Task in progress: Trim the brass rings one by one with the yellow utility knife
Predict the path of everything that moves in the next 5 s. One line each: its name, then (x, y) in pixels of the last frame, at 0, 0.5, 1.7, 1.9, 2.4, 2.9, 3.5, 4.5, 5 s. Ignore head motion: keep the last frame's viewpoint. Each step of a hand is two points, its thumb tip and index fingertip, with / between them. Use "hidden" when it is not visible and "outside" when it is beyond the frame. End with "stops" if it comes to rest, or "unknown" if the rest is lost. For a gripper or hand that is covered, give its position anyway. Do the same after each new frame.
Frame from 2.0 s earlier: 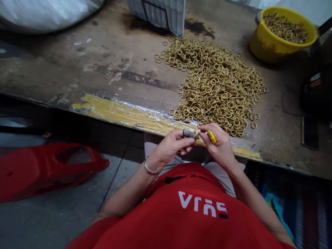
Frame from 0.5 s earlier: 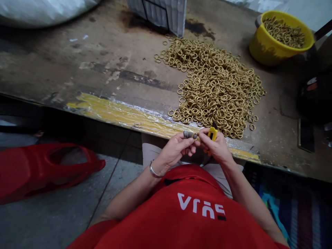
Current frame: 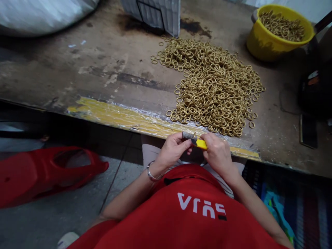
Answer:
yellow utility knife: (201, 144) (205, 125) (206, 137) (205, 137) (210, 104) (221, 114) (209, 137) (216, 132) (215, 131)
brass ring: (195, 138) (196, 151) hidden hidden hidden hidden hidden hidden hidden
brass ring: hidden hidden hidden hidden hidden (205, 120) (201, 133) (196, 136) (201, 138)
left hand: (195, 142)/(193, 143) (194, 153)/(191, 158) (201, 133)/(198, 137) (199, 133)/(196, 136) (194, 137)/(190, 139) (195, 123)/(191, 126) (203, 135)/(198, 136) (192, 144)/(190, 138) (201, 145)/(196, 143)
right hand: (207, 144)/(201, 142) (209, 128)/(205, 128) (208, 138)/(201, 134) (208, 137)/(203, 134) (215, 107)/(210, 104) (207, 119)/(207, 123) (211, 138)/(204, 132) (198, 133)/(198, 132) (201, 132)/(203, 135)

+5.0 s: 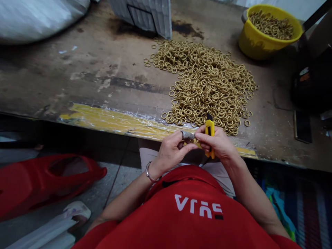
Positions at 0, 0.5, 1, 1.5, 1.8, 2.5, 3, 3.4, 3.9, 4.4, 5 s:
yellow utility knife: (210, 131) (211, 132) (196, 139) (192, 113) (186, 110) (188, 107) (207, 120) (209, 126) (199, 136) (183, 111) (200, 121)
brass ring: (196, 140) (196, 137) (188, 138) hidden hidden hidden hidden hidden hidden hidden hidden
small bunch of brass rings: hidden hidden hidden (177, 146) (172, 147) (173, 141) hidden hidden hidden (166, 142) (170, 140)
left hand: (197, 146)/(192, 144) (195, 142)/(194, 143) (192, 147)/(190, 149) (174, 144)/(180, 142) (177, 136)/(182, 143) (183, 130)/(180, 134) (191, 128)/(190, 128) (196, 134)/(193, 135) (191, 134)/(188, 137) (173, 129)/(173, 137) (177, 127)/(178, 130)
right hand: (195, 133)/(198, 136) (198, 134)/(199, 140) (205, 137)/(201, 137) (195, 116)/(195, 114) (188, 112)/(191, 110) (194, 110)/(192, 108) (193, 124)/(194, 124) (197, 128)/(195, 129) (204, 136)/(198, 134) (184, 113)/(185, 114) (184, 122)/(187, 125)

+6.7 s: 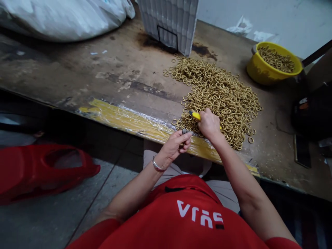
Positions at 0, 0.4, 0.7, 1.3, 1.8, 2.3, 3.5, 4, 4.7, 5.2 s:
yellow utility knife: (197, 116) (206, 125) (208, 135) (205, 144) (222, 114) (226, 112) (215, 139) (206, 146) (218, 141) (222, 142)
brass ring: hidden (195, 129) (197, 137) (201, 140) hidden hidden hidden hidden hidden hidden
brass ring: hidden hidden hidden hidden hidden (214, 119) (204, 143) (202, 141) (201, 144) (203, 142)
small bunch of brass rings: hidden hidden hidden hidden hidden (188, 143) hidden hidden hidden (190, 156)
left hand: (193, 133)/(186, 138) (194, 132)/(189, 133) (200, 138)/(196, 139) (203, 145)/(199, 145) (204, 147)/(198, 149) (193, 134)/(196, 138) (203, 148)/(202, 148) (202, 144)/(199, 144) (199, 151)/(197, 147) (201, 146)/(198, 147)
right hand: (202, 118)/(199, 118) (198, 127)/(196, 128) (200, 135)/(198, 137) (211, 146)/(205, 143) (220, 114)/(220, 116) (215, 116)/(218, 117) (204, 138)/(206, 140) (213, 147)/(208, 146) (204, 141)/(202, 141) (206, 142)/(205, 141)

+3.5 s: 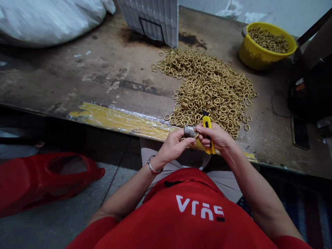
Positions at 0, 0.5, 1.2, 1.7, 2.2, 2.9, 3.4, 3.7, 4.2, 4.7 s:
yellow utility knife: (207, 129) (201, 137) (209, 131) (214, 131) (212, 132) (201, 142) (192, 138) (211, 121) (193, 122) (207, 129)
brass ring: (197, 134) (194, 133) (193, 135) (195, 133) (196, 134) (194, 135) (186, 133) (192, 152) hidden hidden
small bunch of brass rings: hidden hidden hidden (183, 148) (185, 146) (182, 140) (171, 140) (181, 154) hidden hidden
left hand: (195, 140)/(195, 139) (194, 135)/(192, 136) (191, 143)/(190, 139) (193, 138)/(191, 139) (195, 136)/(194, 136) (195, 139)/(193, 139) (187, 142)/(188, 141) (192, 159)/(190, 160) (190, 153)/(187, 156) (189, 137)/(189, 140)
right hand: (195, 128)/(199, 132) (207, 138)/(203, 138) (195, 132)/(194, 133) (197, 133)/(198, 133) (198, 131)/(199, 134) (206, 144)/(198, 138) (199, 135)/(196, 135) (207, 122)/(205, 123) (197, 123)/(195, 123) (192, 134)/(194, 138)

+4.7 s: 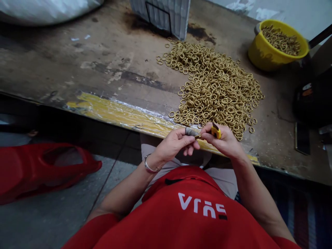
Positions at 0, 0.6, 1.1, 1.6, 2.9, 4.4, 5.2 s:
yellow utility knife: (216, 131) (207, 144) (215, 127) (220, 135) (208, 127) (207, 130) (201, 125)
brass ring: hidden hidden hidden (197, 132) (200, 161) hidden hidden
brass ring: hidden hidden hidden hidden hidden (196, 135) (199, 151)
left hand: (198, 137)/(197, 140) (200, 141)/(198, 144) (198, 148)/(196, 150) (195, 143)/(193, 134) (197, 162)/(193, 162) (199, 135)/(195, 136) (198, 156)/(191, 158)
right hand: (201, 134)/(202, 139) (212, 144)/(206, 141) (207, 128)/(207, 134) (203, 134)/(200, 135) (209, 131)/(204, 129) (200, 131)/(198, 131) (202, 127)/(200, 127)

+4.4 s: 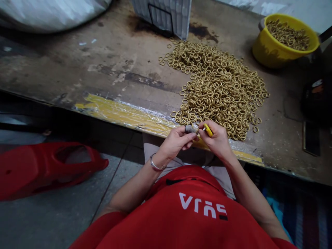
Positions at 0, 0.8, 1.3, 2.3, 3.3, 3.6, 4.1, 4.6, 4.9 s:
yellow utility knife: (208, 130) (203, 124) (197, 123) (199, 146) (199, 131) (207, 135) (197, 146) (193, 135) (184, 125)
brass ring: (198, 134) (199, 151) hidden hidden hidden hidden hidden hidden hidden
brass ring: hidden hidden (189, 128) (193, 141) hidden hidden hidden hidden hidden
brass ring: hidden hidden hidden hidden (188, 134) (191, 141) (189, 142) hidden hidden
small bunch of brass rings: hidden hidden (172, 145) hidden (170, 146) (178, 154) (174, 151) (171, 149) (163, 151)
left hand: (200, 134)/(196, 136) (198, 156)/(192, 158) (181, 134)/(183, 135) (194, 146)/(192, 145) (177, 135)/(178, 138) (189, 144)/(190, 145) (191, 146)/(188, 145) (186, 153)/(182, 154) (172, 137)/(169, 147)
right hand: (201, 130)/(199, 131) (204, 127)/(201, 127) (193, 127)/(195, 129) (204, 148)/(201, 147) (191, 132)/(193, 137) (194, 136)/(193, 140) (201, 146)/(196, 144) (203, 137)/(199, 137) (188, 127)/(187, 126)

